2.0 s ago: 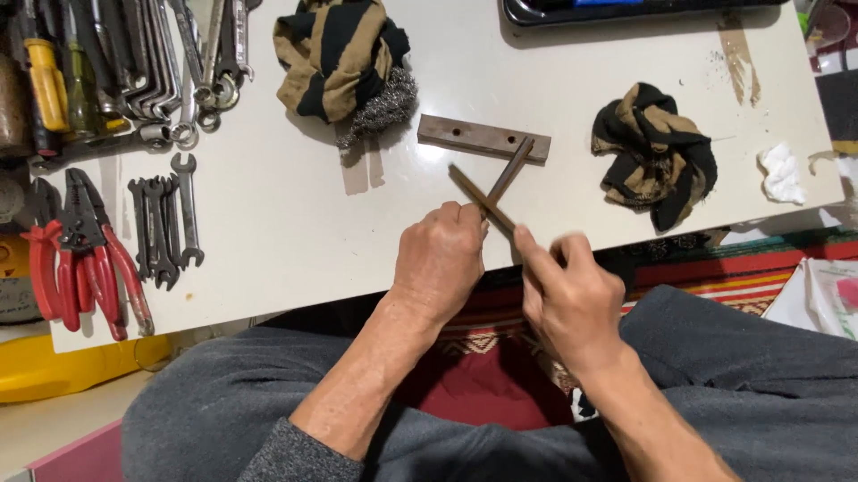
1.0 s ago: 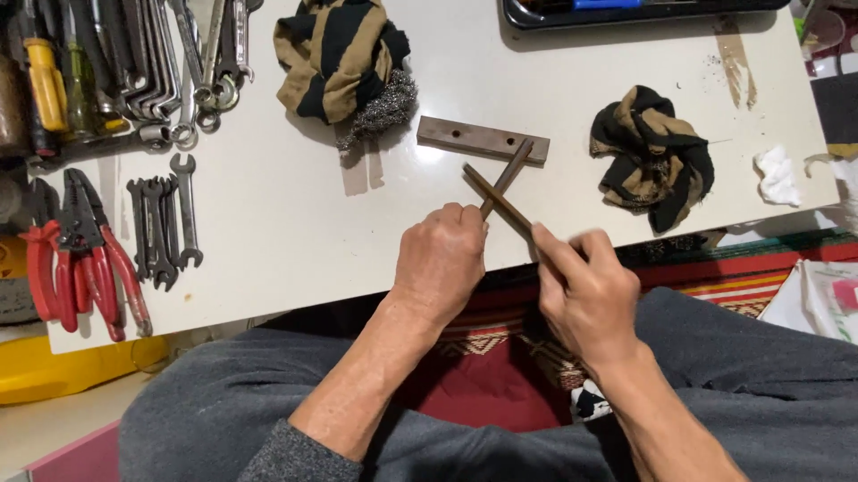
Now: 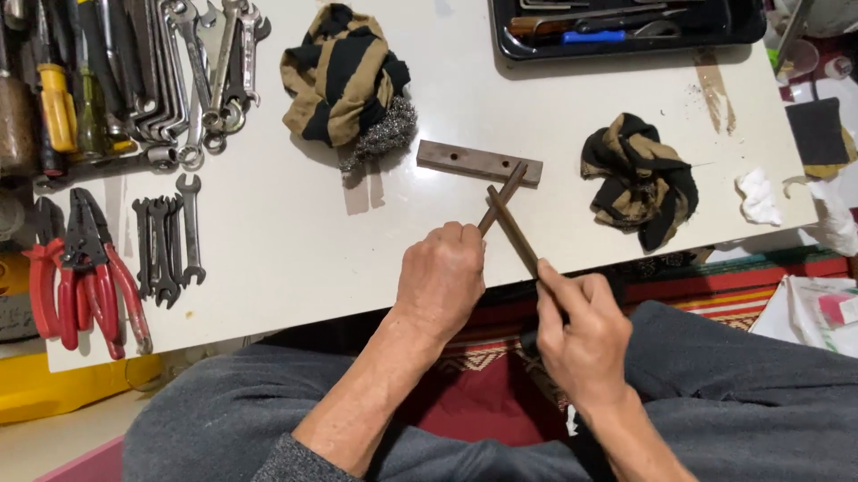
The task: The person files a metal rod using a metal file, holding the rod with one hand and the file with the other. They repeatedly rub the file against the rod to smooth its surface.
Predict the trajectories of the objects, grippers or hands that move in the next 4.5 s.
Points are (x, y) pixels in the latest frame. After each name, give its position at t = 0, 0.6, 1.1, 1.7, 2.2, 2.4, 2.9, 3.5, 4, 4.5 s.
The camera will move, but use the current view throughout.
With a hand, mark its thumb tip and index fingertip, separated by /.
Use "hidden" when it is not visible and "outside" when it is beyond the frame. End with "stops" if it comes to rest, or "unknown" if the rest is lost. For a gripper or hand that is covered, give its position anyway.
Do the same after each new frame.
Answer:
metal file: (515, 233) (508, 214) (501, 239) (511, 194) (512, 211) (517, 181) (517, 183) (521, 166) (535, 165) (530, 180)
right hand: (542, 282)/(537, 267) (527, 267)/(525, 251) (524, 293)/(520, 276) (527, 247)/(527, 229) (523, 265)/(523, 247) (529, 237)/(532, 219) (524, 239)/(527, 219) (529, 220)/(532, 202) (537, 219)/(542, 201) (533, 236)/(535, 216)

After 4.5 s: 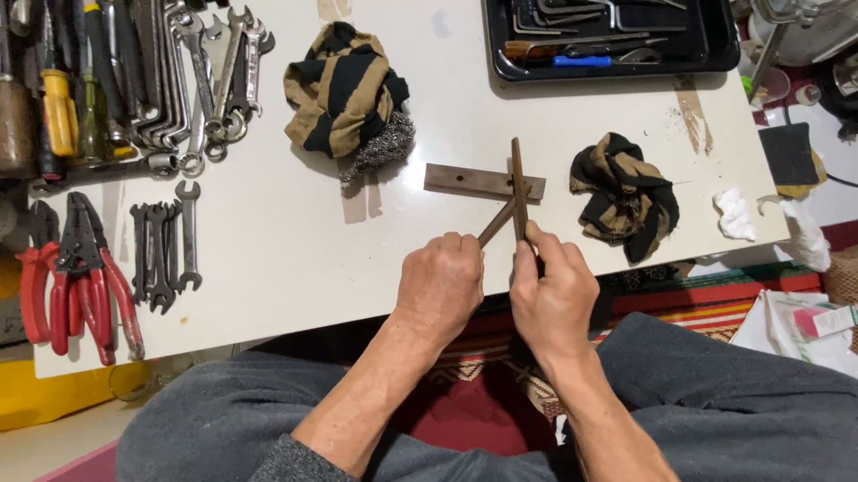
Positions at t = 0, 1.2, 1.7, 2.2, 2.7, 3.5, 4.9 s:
metal file: (519, 191) (501, 174) (498, 193) (502, 172) (487, 208) (490, 217) (517, 197)
rusty metal rod: (497, 222) (488, 217) (486, 217) (486, 219) (486, 215) (490, 219) (474, 212)
left hand: (473, 254)/(465, 261) (470, 258)/(460, 266) (469, 255)/(459, 265) (468, 257)/(460, 268) (468, 252)/(458, 265) (470, 255)/(459, 268) (446, 254)/(444, 261)
right hand: (522, 244)/(524, 225) (508, 225)/(510, 208) (505, 244)/(505, 225) (507, 225)/(508, 204) (494, 259)/(494, 241) (494, 272)/(495, 252) (576, 214)/(552, 204)

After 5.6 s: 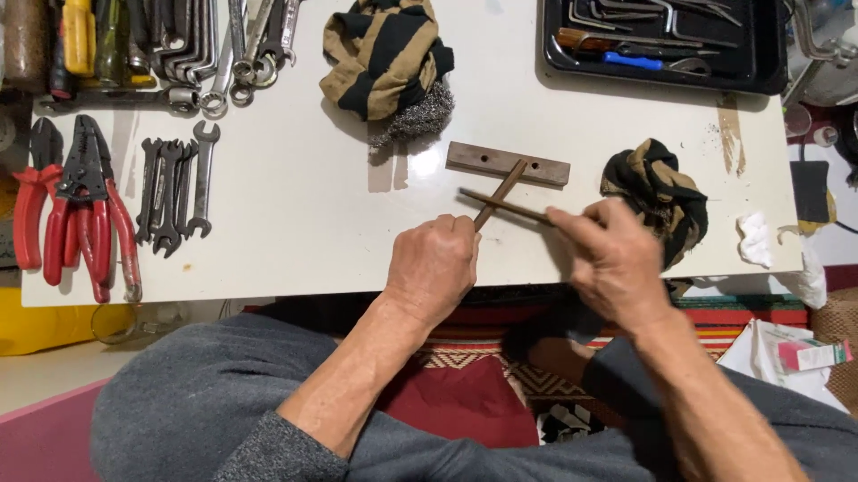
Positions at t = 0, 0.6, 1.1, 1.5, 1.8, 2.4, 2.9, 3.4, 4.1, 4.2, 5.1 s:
metal file: (509, 208) (507, 226) (500, 238) (495, 229) (499, 243) (498, 246) (502, 247) (499, 247) (493, 229) (494, 237) (508, 229)
right hand: (565, 227)/(545, 217) (564, 262)/(547, 238) (553, 271)/(531, 258) (546, 268)/(531, 255) (543, 282)/(529, 268) (544, 284)/(524, 273) (551, 281)/(533, 273) (540, 290)/(526, 279) (549, 265)/(529, 254) (541, 272)/(520, 265) (539, 273)/(532, 258)

